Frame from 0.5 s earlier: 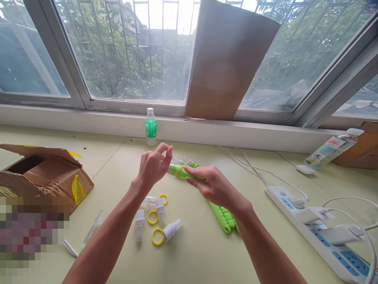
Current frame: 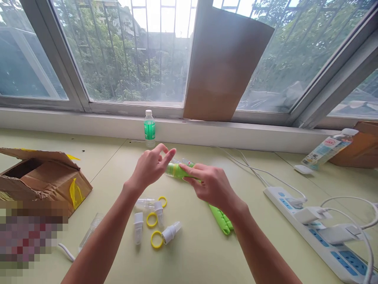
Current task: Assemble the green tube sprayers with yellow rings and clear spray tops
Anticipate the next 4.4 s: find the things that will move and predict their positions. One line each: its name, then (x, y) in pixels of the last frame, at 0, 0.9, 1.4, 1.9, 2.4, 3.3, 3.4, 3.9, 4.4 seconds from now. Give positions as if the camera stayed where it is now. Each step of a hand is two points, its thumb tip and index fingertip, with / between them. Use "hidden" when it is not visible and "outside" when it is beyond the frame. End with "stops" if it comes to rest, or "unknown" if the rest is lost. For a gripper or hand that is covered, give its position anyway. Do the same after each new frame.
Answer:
green tube sprayer with yellow ring and clear top: (185, 173) (186, 178) (181, 174) (186, 174) (182, 183) (186, 187) stops
left hand: (175, 153)/(168, 159) (173, 162)/(171, 164) (169, 154)/(165, 161) (172, 156)/(167, 157) (167, 174)/(163, 173) (168, 176)/(164, 174) (168, 176)/(164, 175) (160, 175)/(162, 181) (165, 198)/(163, 190)
right hand: (187, 177)/(179, 166) (185, 183)/(177, 172) (183, 179)/(175, 168) (181, 182)/(175, 169) (187, 188)/(183, 189) (201, 179)/(196, 173) (207, 177)/(203, 170) (223, 191)/(222, 179) (221, 194)/(221, 181)

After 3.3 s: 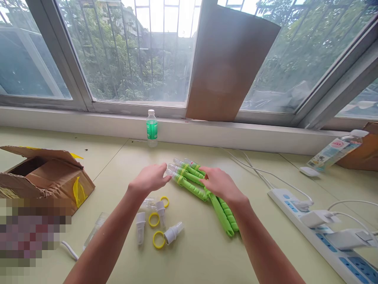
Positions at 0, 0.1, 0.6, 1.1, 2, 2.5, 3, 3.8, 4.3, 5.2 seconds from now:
green ribbed tube: (234, 212) (234, 212) (234, 212) (234, 212) (229, 190) (226, 175) (221, 159) (225, 166) (203, 172) (199, 183)
yellow ring: (164, 202) (164, 202) (164, 202) (164, 202) (174, 188) (175, 180) (176, 171) (176, 167) (179, 157) (180, 163)
left hand: (171, 176)/(166, 175) (171, 176)/(166, 175) (163, 175)/(164, 181) (168, 199)/(165, 190) (169, 193)/(174, 191) (172, 181)/(173, 182) (172, 174)/(178, 175) (178, 169)/(179, 167) (183, 160)/(183, 155) (183, 166)/(184, 162)
right hand: (204, 180)/(198, 173) (210, 178)/(205, 170) (226, 193)/(225, 180) (224, 195)/(224, 182) unknown

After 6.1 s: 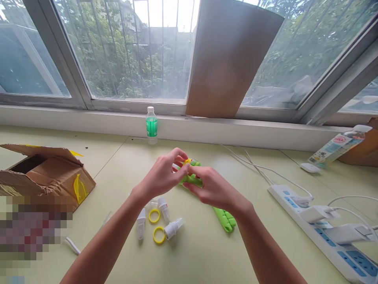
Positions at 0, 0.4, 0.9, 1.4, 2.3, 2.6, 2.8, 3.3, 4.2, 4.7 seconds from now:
green ribbed tube: (197, 181) (198, 178) (199, 178) (200, 178) (201, 175) stops
left hand: (192, 166)/(189, 164) (190, 167)/(189, 166) (188, 169)/(189, 168) (184, 168)/(188, 167) (188, 172)/(185, 171) (190, 175)/(186, 170) (190, 174)/(186, 169) (192, 173)/(186, 172) stops
right hand: (187, 183)/(187, 185) (189, 181)/(186, 180) (190, 181)/(187, 180) (189, 179)/(184, 173) (193, 174)/(187, 167) (194, 173)/(188, 167) (195, 172)/(188, 165) (193, 173)/(188, 166) (194, 178)/(187, 169) (193, 178)/(187, 171)

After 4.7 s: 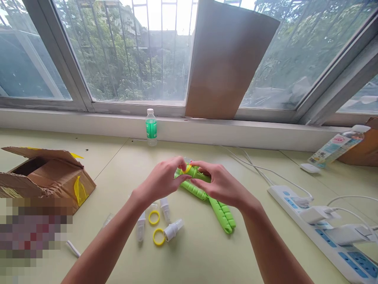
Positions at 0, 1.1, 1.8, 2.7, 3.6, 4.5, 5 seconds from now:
green ribbed tube: (203, 177) (201, 178) (199, 180) (200, 178) (206, 181) (215, 186) (207, 170)
yellow ring: (188, 168) (186, 171) (186, 173) (187, 172) (191, 166) (194, 163) (189, 159)
left hand: (190, 177)/(185, 174) (189, 178)/(184, 177) (186, 180)/(184, 180) (187, 185)/(189, 176) (193, 177)/(187, 169) (197, 176)/(189, 167) (194, 171)/(185, 161)
right hand: (192, 179)/(186, 172) (191, 181)/(187, 177) (190, 184)/(187, 179) (191, 182)/(188, 180) (195, 172)/(185, 166) (200, 165)/(191, 162) (200, 172)/(193, 160)

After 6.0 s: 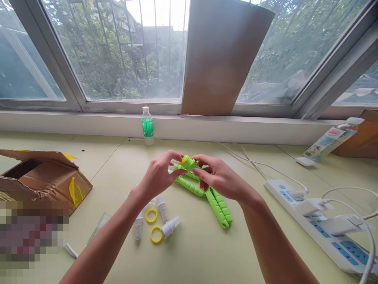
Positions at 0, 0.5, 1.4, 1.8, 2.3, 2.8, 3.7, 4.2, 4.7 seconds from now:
right hand: (192, 168)/(188, 168) (192, 170)/(188, 173) (190, 172)/(184, 163) (190, 170)/(183, 164) (191, 165)/(184, 169) (191, 160)/(187, 173) (192, 161)/(191, 170) (190, 167)/(185, 167) (188, 172)/(188, 162)

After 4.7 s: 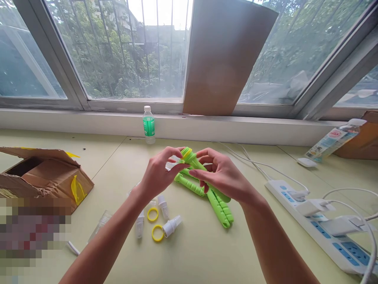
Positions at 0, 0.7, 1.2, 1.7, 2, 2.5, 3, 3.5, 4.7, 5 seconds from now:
green ribbed tube: (206, 175) (204, 170) (203, 165) (204, 166) (204, 166) (204, 171) (204, 173) (198, 163) (202, 166) (202, 168)
yellow ring: (187, 155) (190, 153) (189, 154) (191, 156) (192, 158) (188, 157) (188, 157) (182, 149) (188, 152) (188, 153)
left hand: (188, 165)/(182, 160) (190, 166)/(185, 155) (189, 164)/(185, 156) (190, 166)/(186, 163) (194, 169)/(189, 161) (192, 167)/(185, 161) (189, 166)/(184, 162) (184, 159)/(179, 155) (187, 163)/(184, 159) (185, 162)/(185, 158)
right hand: (191, 171)/(191, 162) (197, 160)/(196, 173) (193, 167)/(190, 171) (195, 166)/(195, 174) (197, 165)/(202, 178) (194, 170)/(196, 169) (194, 165)/(191, 168) (197, 161)/(195, 168) (193, 171)/(200, 166) (196, 160)/(198, 174)

